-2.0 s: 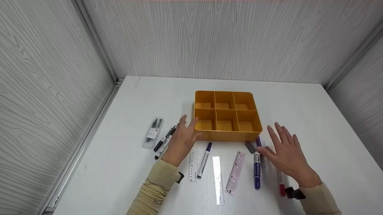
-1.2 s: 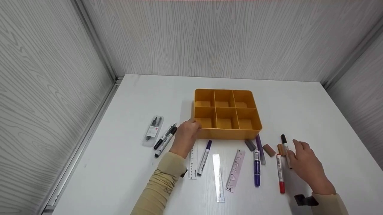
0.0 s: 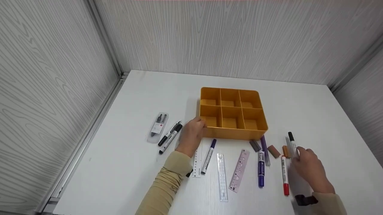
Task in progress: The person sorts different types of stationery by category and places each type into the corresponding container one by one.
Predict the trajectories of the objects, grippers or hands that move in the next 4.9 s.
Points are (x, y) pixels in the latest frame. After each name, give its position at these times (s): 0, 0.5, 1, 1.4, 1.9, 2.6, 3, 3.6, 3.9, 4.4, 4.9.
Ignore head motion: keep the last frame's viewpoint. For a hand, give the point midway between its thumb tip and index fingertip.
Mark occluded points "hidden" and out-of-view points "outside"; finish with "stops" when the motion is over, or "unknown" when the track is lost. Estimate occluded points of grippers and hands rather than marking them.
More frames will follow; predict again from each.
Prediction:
white marker with black cap: (294, 148) (287, 132) (270, 128) (260, 126) (254, 125) (247, 125) stops
right hand: (293, 152) (288, 137) (273, 132) (263, 130) (255, 126) (244, 122) (240, 122) (242, 121) (257, 120) (285, 129) (283, 142)

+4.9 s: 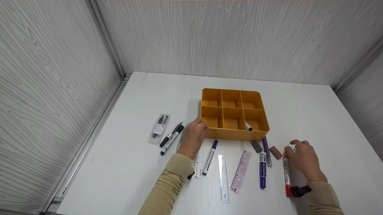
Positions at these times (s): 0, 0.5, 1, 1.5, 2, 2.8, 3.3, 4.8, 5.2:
orange eraser: (288, 152) (290, 149) (291, 148) (293, 141) (279, 126) hidden hidden hidden hidden
right hand: (285, 143) (282, 146) (283, 145) (283, 137) (269, 122) (232, 119) (227, 123) (226, 128) (226, 125)

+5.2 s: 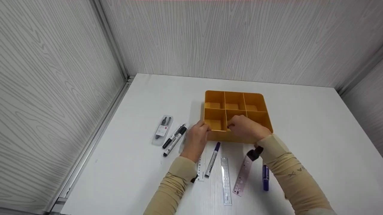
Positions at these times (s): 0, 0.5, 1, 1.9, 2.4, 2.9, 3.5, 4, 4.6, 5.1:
right hand: (229, 127) (240, 122) (267, 129) (270, 149) (270, 148) (276, 135) (259, 120) (241, 117) (230, 121) (226, 125)

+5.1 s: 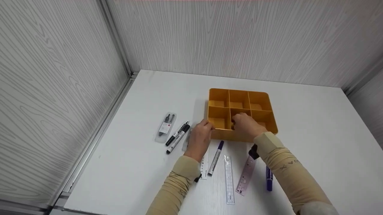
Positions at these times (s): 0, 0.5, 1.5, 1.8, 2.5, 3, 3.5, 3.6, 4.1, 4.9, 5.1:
white marker with red cap: (295, 184) (295, 184) (295, 184) (295, 184) (295, 184) (295, 184) (295, 183) (295, 183) (297, 181) (298, 145) (291, 137)
right hand: (230, 124) (234, 127) (243, 114) (255, 117) (279, 134) (287, 155) (284, 171) (284, 171) (286, 169) (289, 142) (284, 135)

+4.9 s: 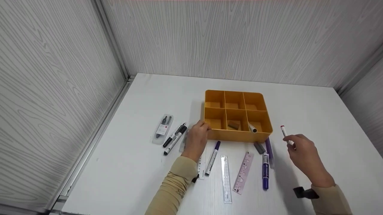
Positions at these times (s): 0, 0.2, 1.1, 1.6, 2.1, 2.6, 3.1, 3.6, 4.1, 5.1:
white marker with red cap: (290, 142) (283, 134) (261, 123) (256, 125) stops
right hand: (283, 140) (278, 133) (254, 121) (251, 122) (248, 118) (249, 117) (259, 117) (272, 140) (265, 153) (269, 152)

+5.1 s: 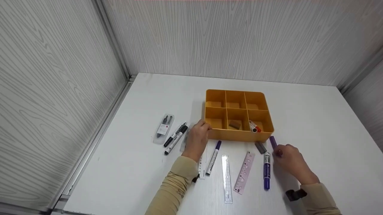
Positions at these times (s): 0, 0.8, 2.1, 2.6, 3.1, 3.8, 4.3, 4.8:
slim purple pen: (276, 149) (281, 127) (260, 125) (258, 124) (259, 126) stops
right hand: (270, 152) (278, 133) (257, 126) (255, 124) (254, 123) (262, 125) (268, 139) (263, 160)

